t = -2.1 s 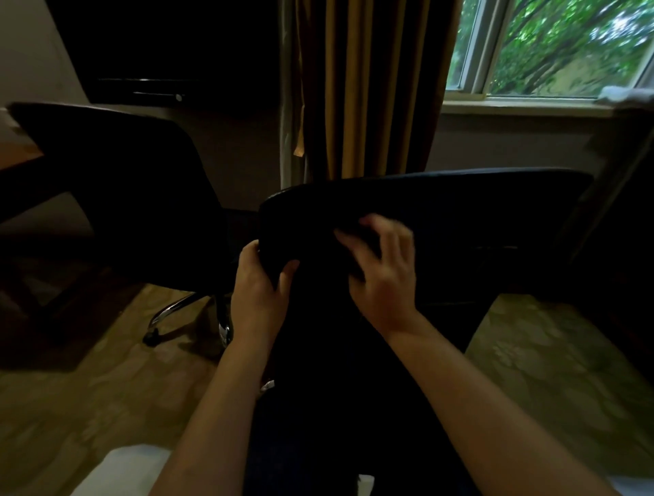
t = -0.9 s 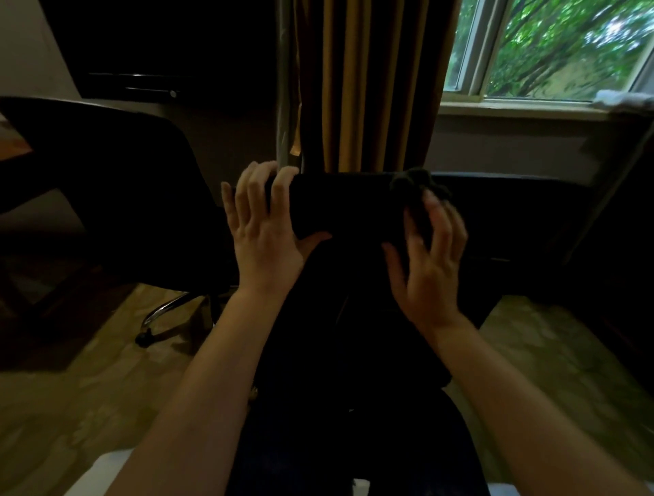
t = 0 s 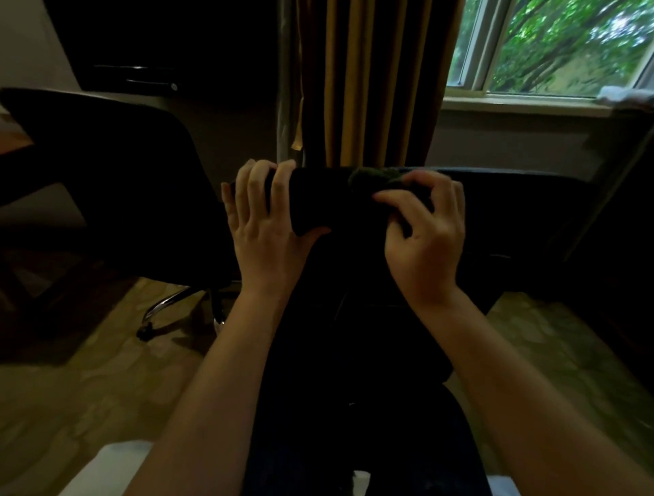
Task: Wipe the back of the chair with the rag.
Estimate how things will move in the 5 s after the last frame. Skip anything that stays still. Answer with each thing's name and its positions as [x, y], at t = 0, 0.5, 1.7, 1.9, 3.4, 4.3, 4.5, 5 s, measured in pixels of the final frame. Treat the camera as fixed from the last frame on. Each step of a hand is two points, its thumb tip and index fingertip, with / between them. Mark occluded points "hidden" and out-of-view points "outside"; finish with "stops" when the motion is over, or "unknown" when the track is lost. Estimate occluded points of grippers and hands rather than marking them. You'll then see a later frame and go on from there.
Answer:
black office chair: [380, 286] [367, 287] stops
dark green rag: [383, 186] [357, 178] [404, 262] [400, 205] [405, 234] [436, 226] [425, 250] [454, 234]
left hand: [335, 211]/[284, 164] [332, 212]/[286, 164] [309, 216]/[274, 161] [306, 215]/[270, 158] [286, 212]/[255, 149] [372, 200]/[351, 158] [370, 201]/[349, 159] [362, 200]/[345, 157]
right hand: [398, 209]/[385, 200] [374, 206]/[361, 192] [404, 275]/[387, 277] [420, 219]/[403, 219] [403, 241]/[390, 246] [437, 232]/[418, 237] [429, 254]/[409, 256] [462, 238]/[442, 241]

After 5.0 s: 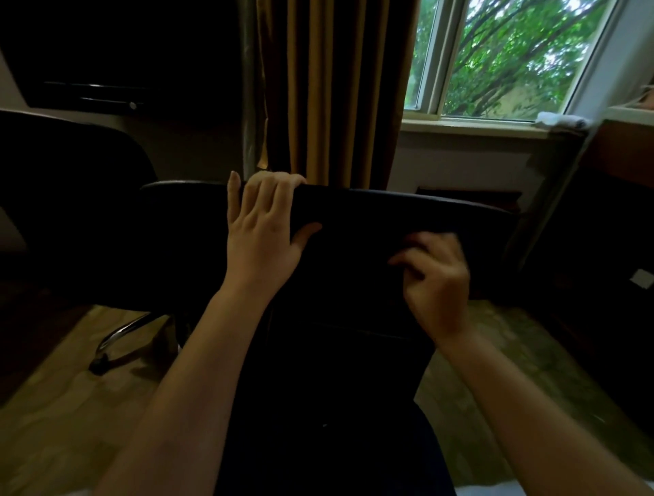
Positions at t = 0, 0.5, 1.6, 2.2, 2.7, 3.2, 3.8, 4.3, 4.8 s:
black office chair: [329, 304] [325, 303] [323, 301] [317, 302] [314, 300] [308, 301] [313, 301] [317, 303] [319, 301]
dark green rag: [407, 251] [411, 249] [428, 235] [421, 293] [425, 301] [422, 308] [455, 266] [427, 249] [407, 233]
left hand: [317, 220]/[298, 179] [307, 222]/[290, 179] [340, 216]/[313, 158] [371, 231]/[346, 186] [360, 230]/[334, 184] [357, 232]/[331, 184] [359, 231]/[332, 184] [360, 234]/[336, 186] [350, 230]/[342, 171]
right hand: [415, 255]/[397, 258] [418, 253]/[402, 255] [445, 243]/[429, 250] [425, 298]/[410, 308] [428, 301]/[417, 315] [426, 307]/[414, 320] [465, 256]/[453, 270] [440, 251]/[427, 259] [420, 238]/[405, 249]

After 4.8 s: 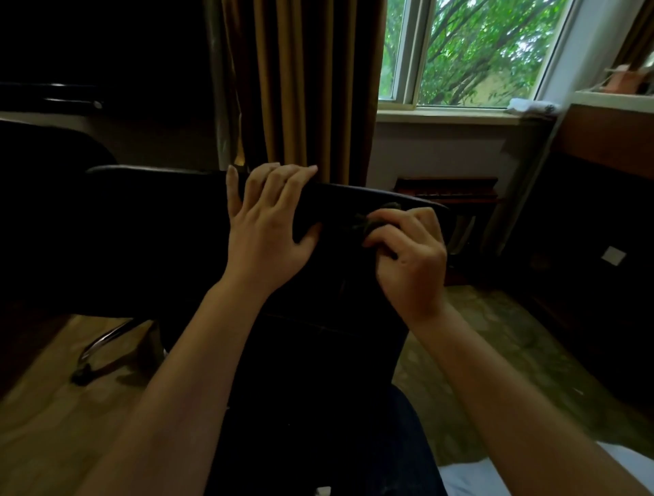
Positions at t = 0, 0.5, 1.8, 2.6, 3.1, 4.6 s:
black office chair: [291, 297] [295, 297] [327, 293] [348, 291] [352, 282] [351, 253]
dark green rag: [376, 224] [333, 221] [357, 240] [306, 289] [259, 318] [304, 294]
left hand: [320, 223]/[308, 165] [247, 209]/[221, 171] [259, 234]/[227, 201] [248, 261]/[243, 235] [207, 299]/[240, 287] [261, 283]/[262, 282]
right hand: [389, 228]/[375, 240] [357, 223]/[342, 234] [358, 246]/[342, 248] [308, 297]/[293, 300] [271, 325]/[261, 318] [313, 305]/[300, 291]

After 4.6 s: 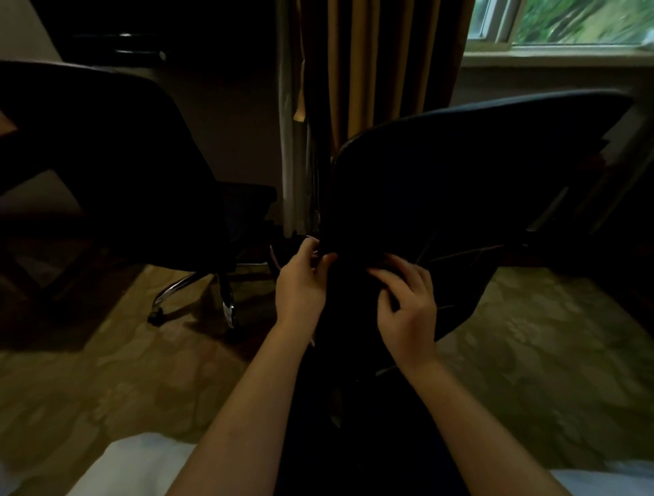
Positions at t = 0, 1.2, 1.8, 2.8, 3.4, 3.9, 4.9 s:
black office chair: [445, 225] [392, 213] [398, 209] [396, 204] [392, 206] [384, 214] [384, 209]
dark green rag: [380, 270] [291, 248] [366, 243] [448, 257] [412, 261] [388, 267] [388, 264]
left hand: [331, 253]/[333, 252] [302, 256]/[308, 252] [308, 246]/[316, 247] [307, 243]/[314, 248] [305, 242]/[311, 248] [302, 244]/[311, 253] [330, 297]/[318, 275]
right hand: [390, 284]/[376, 266] [301, 276]/[291, 251] [362, 253]/[364, 227] [444, 251]/[448, 237] [409, 251]/[419, 238] [378, 261]/[387, 246] [376, 257]/[382, 246]

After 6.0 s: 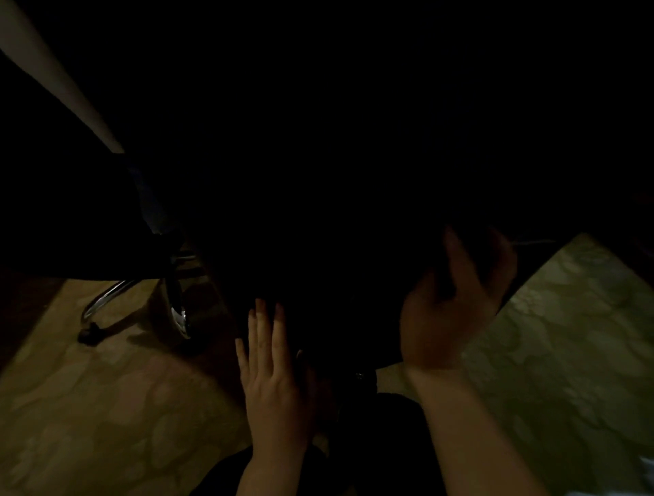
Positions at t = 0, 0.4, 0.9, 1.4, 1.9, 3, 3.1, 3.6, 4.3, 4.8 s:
black office chair: [358, 169] [367, 167] [384, 148] [401, 183] [389, 176] [367, 177] [364, 176] [355, 179] [347, 164] [339, 166]
dark green rag: [462, 264] [417, 263] [485, 226] [506, 216] [595, 170] [556, 172] [476, 231] [465, 265] [532, 283] [601, 269]
left hand: [310, 351]/[276, 302] [325, 319]/[302, 266] [347, 302]/[323, 236] [353, 312]/[323, 241] [373, 302]/[376, 230] [355, 307]/[338, 237] [347, 306]/[332, 234] [402, 314]/[375, 241] [407, 310]/[379, 241] [393, 313]/[363, 248]
right hand: [438, 253]/[453, 220] [403, 257]/[405, 229] [478, 228]/[461, 191] [501, 229]/[460, 206] [588, 186]/[555, 161] [528, 184]/[510, 164] [463, 244]/[444, 228] [455, 268]/[440, 255] [514, 287]/[499, 278] [587, 257]/[572, 249]

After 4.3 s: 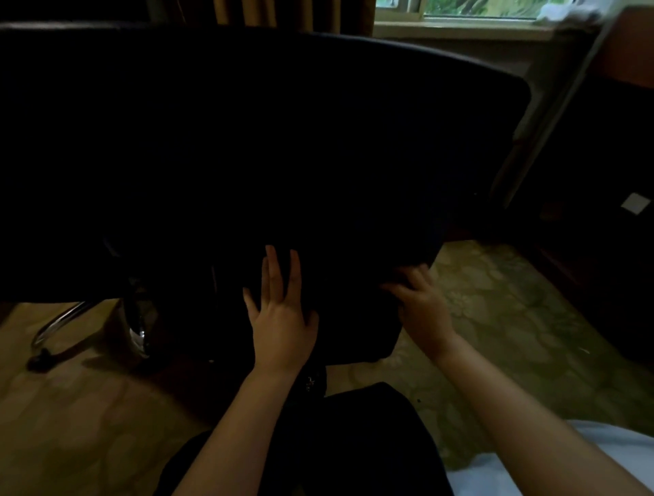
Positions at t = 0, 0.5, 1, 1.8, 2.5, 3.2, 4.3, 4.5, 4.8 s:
black office chair: [266, 199] [261, 201] [262, 208] [270, 215] [275, 220] [272, 221] [282, 222] [289, 222] [290, 224]
dark green rag: [401, 280] [433, 268] [427, 275] [353, 282] [378, 295] [350, 300] [322, 294] [246, 316] [339, 291]
left hand: [316, 305]/[290, 254] [307, 308]/[280, 260] [266, 315]/[234, 267] [272, 346]/[241, 311] [251, 344]/[220, 312] [229, 339]/[197, 306] [217, 342]/[175, 318] [213, 349]/[178, 322] [207, 346]/[182, 324]
right hand: [389, 284]/[381, 278] [423, 260]/[419, 255] [418, 270]/[413, 253] [334, 276]/[347, 260] [371, 289]/[382, 276] [335, 302]/[344, 283] [304, 293]/[310, 270] [252, 318]/[237, 293] [322, 290]/[334, 264]

